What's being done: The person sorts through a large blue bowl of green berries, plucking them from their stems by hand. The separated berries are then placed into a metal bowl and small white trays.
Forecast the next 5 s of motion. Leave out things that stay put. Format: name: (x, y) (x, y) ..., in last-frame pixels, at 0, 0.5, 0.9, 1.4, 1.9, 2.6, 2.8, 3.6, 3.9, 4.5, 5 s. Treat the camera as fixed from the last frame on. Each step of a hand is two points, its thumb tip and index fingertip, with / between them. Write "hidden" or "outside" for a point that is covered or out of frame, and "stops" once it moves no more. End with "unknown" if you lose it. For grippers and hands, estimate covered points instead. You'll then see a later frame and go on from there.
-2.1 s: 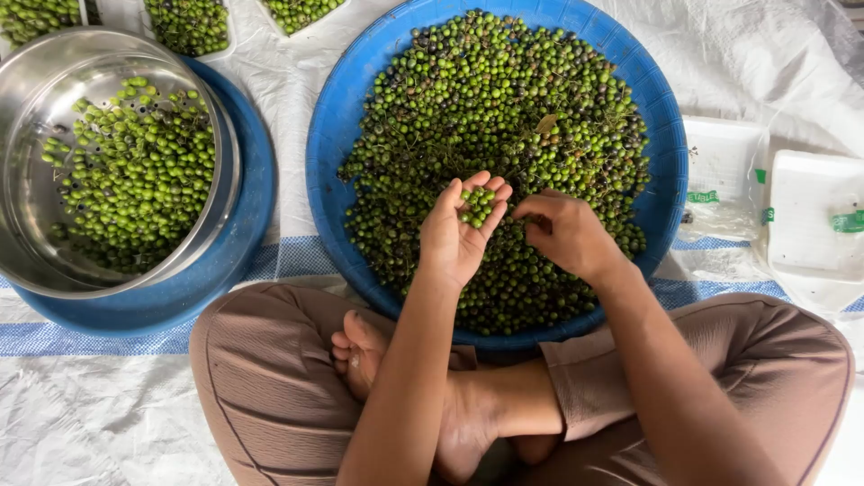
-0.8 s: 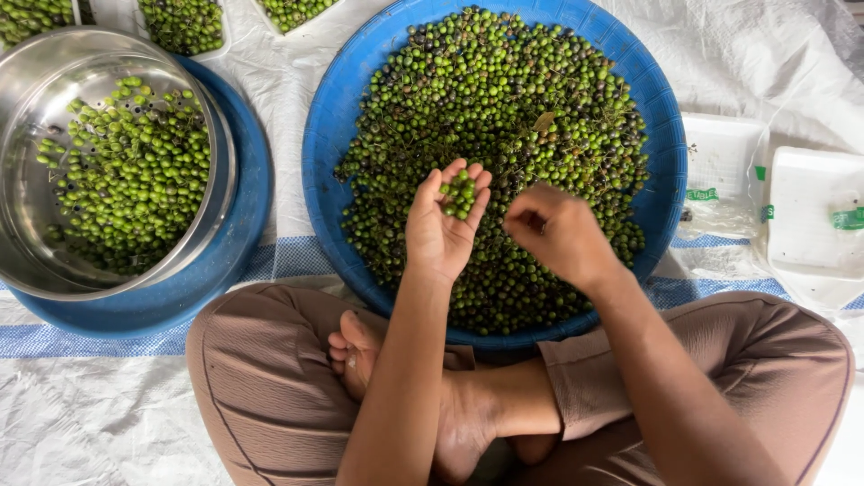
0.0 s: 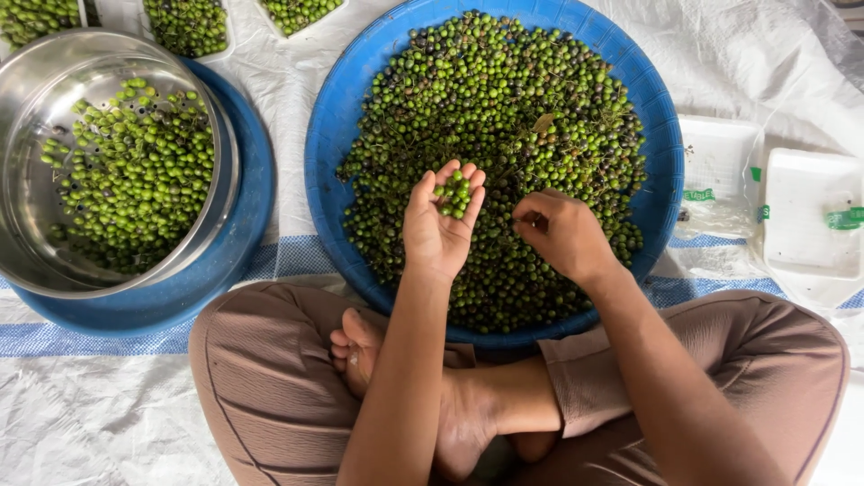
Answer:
handful of green berries: (452, 194) (451, 194) (447, 194) (453, 197) (452, 196) (453, 197) (454, 196) (455, 199) (482, 202) (502, 213) (506, 212)
left hand: (431, 172)/(457, 163) (427, 172)/(455, 164) (423, 172)/(450, 162) (431, 174)/(458, 167) (430, 171)/(457, 166) (432, 173)/(459, 167) (433, 173)/(460, 168) (433, 175)/(462, 169) (453, 174)/(490, 171) (479, 181)/(516, 182) (475, 178)/(519, 179)
right hand: (517, 217)/(513, 212) (492, 227)/(492, 220) (491, 229)/(485, 227) (541, 250)/(537, 244) (527, 261)/(525, 252) (533, 239)/(523, 230) (526, 241)/(519, 233) (527, 242)/(519, 233) (527, 228)/(524, 218) (532, 211)/(535, 198) (542, 204)/(547, 206)

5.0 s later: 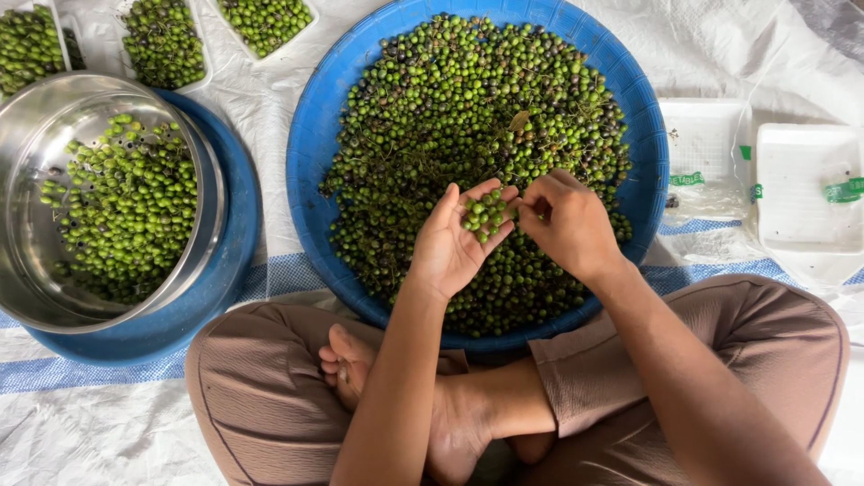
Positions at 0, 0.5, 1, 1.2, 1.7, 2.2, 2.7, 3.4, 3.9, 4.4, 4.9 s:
handful of green berries: (486, 215) (486, 216) (481, 214) (468, 209) (463, 209) (462, 208) (463, 207) (465, 208) (475, 212) (469, 210) (468, 211)
left hand: (452, 184)/(497, 181) (454, 183)/(497, 182) (450, 183)/(494, 181) (438, 184)/(477, 177) (434, 185)/(470, 178) (432, 183)/(469, 177) (432, 182)/(469, 175) (434, 181)/(471, 176) (454, 187)/(485, 183) (445, 184)/(477, 179) (444, 185)/(475, 180)
right hand: (523, 204)/(529, 204) (518, 204)/(521, 205) (526, 196)/(520, 188) (538, 202)/(532, 201) (518, 239)/(526, 227) (528, 223)/(531, 219) (521, 218)/(503, 194) (519, 210)/(500, 193) (615, 130)/(614, 124) (614, 161)/(597, 136) (600, 140)/(589, 125)

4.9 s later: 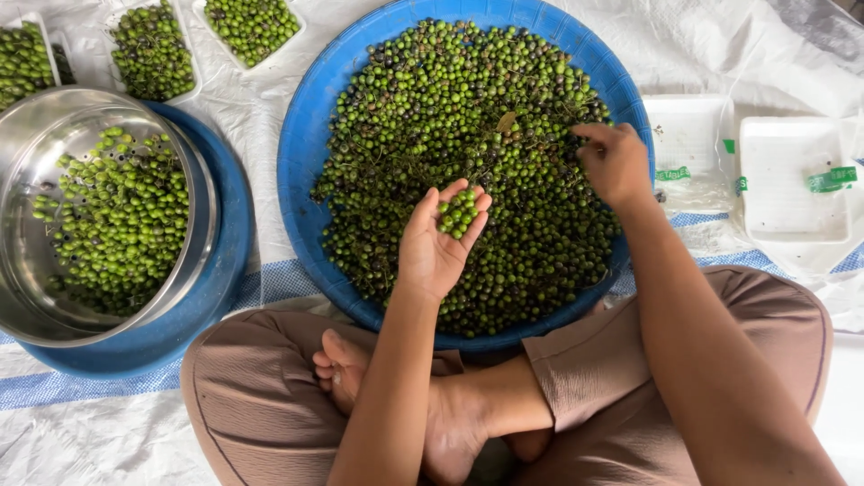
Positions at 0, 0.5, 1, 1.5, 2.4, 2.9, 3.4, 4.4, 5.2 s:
handful of green berries: (458, 213) (457, 214) (457, 213) (458, 213) (458, 212) (457, 213) (459, 212) (438, 210) (96, 214)
sprig of dark berries: hidden (580, 155) (552, 157) (545, 161) (542, 156) (543, 157) (512, 175) hidden hidden
left hand: (432, 189)/(464, 183) (434, 189)/(463, 183) (434, 188)/(463, 183) (435, 188)/(464, 182) (434, 188)/(463, 182) (436, 188)/(466, 182) (437, 189)/(466, 183) (409, 190)/(441, 177) (18, 242)/(82, 195)
right hand: (587, 140)/(575, 125) (581, 141)/(581, 137) (559, 150)/(554, 134) (551, 152)/(539, 141) (555, 162)/(543, 136) (548, 167)/(541, 135) (515, 182)/(509, 154) (572, 134)/(566, 115) (567, 123)/(562, 116)

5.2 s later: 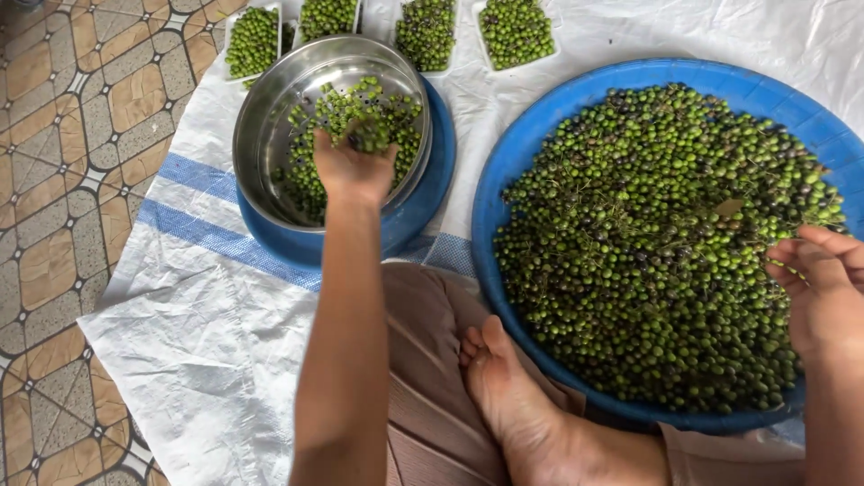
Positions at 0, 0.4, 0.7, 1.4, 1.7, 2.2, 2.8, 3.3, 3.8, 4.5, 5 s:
left hand: (316, 132)/(360, 117) (329, 138)/(358, 150) (446, 129)/(489, 128) (625, 193)/(644, 191) (643, 209)/(663, 205) (633, 201)/(652, 201) (649, 205)/(662, 201) (703, 231)/(697, 215) (672, 202)/(694, 218) (667, 206)/(688, 210) (659, 198)/(684, 206)
right hand: (807, 240)/(802, 231) (800, 247)/(798, 239) (752, 253)/(754, 238) (644, 288)/(620, 266) (694, 239)/(691, 200) (714, 231)/(706, 219) (698, 241)/(700, 215) (693, 240)/(705, 205) (692, 233)/(708, 200) outside (748, 243)/(738, 213)

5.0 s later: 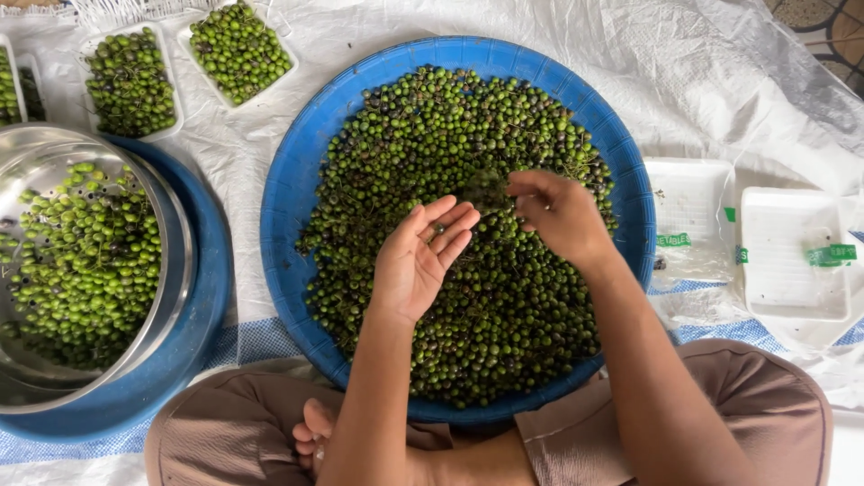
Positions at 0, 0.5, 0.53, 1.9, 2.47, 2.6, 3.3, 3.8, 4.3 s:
small handful of berries: (437, 228) (423, 228) (423, 228) (411, 228) (413, 228) (414, 227) stops
left hand: (421, 207)/(453, 200) (408, 208)/(436, 198) (408, 208)/(436, 198) (393, 211)/(421, 198) (396, 210)/(424, 197) (398, 209)/(425, 196) (406, 210)/(434, 199) stops
right hand: (528, 203)/(511, 177) (515, 200)/(511, 175) (511, 202)/(502, 176) (573, 187)/(570, 178) (561, 180)/(564, 173) (568, 179)/(568, 173) (543, 187)/(538, 173) (561, 195)/(563, 194) (584, 172)/(581, 152)

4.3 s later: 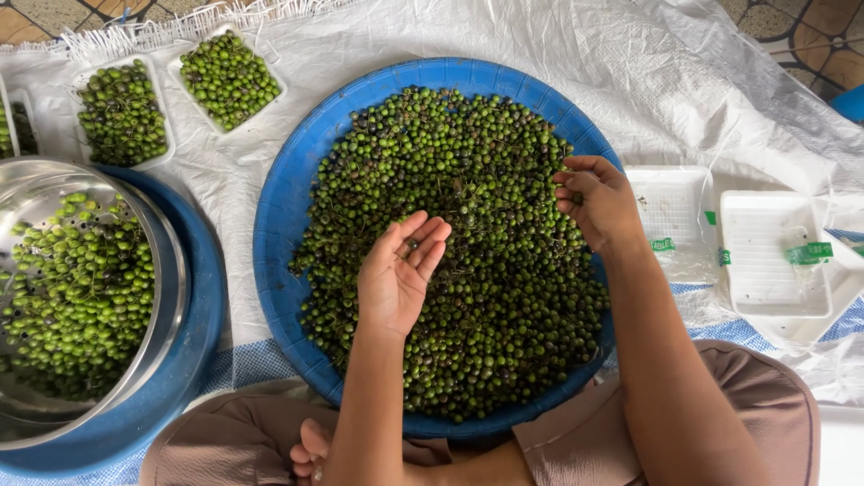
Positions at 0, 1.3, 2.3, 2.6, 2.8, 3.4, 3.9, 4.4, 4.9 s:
small handful of berries: (410, 244) (411, 251) (506, 287) (495, 280) (482, 268) (458, 257) (473, 270) (482, 272) (462, 262)
left hand: (396, 226)/(423, 215) (399, 233)/(425, 221) (472, 251)/(520, 263) (456, 241)/(510, 244) (435, 230)/(495, 229) (413, 223)/(469, 219) (452, 236)/(490, 237) (467, 243)/(501, 243) (450, 236)/(479, 229)
right hand: (568, 182)/(565, 163) (583, 184)/(582, 175) (570, 238)/(516, 245) (600, 213)/(591, 197) (567, 246)/(559, 222) (528, 265)/(520, 265) (520, 265)/(515, 262) (534, 235)/(535, 237) (547, 250)/(531, 237)

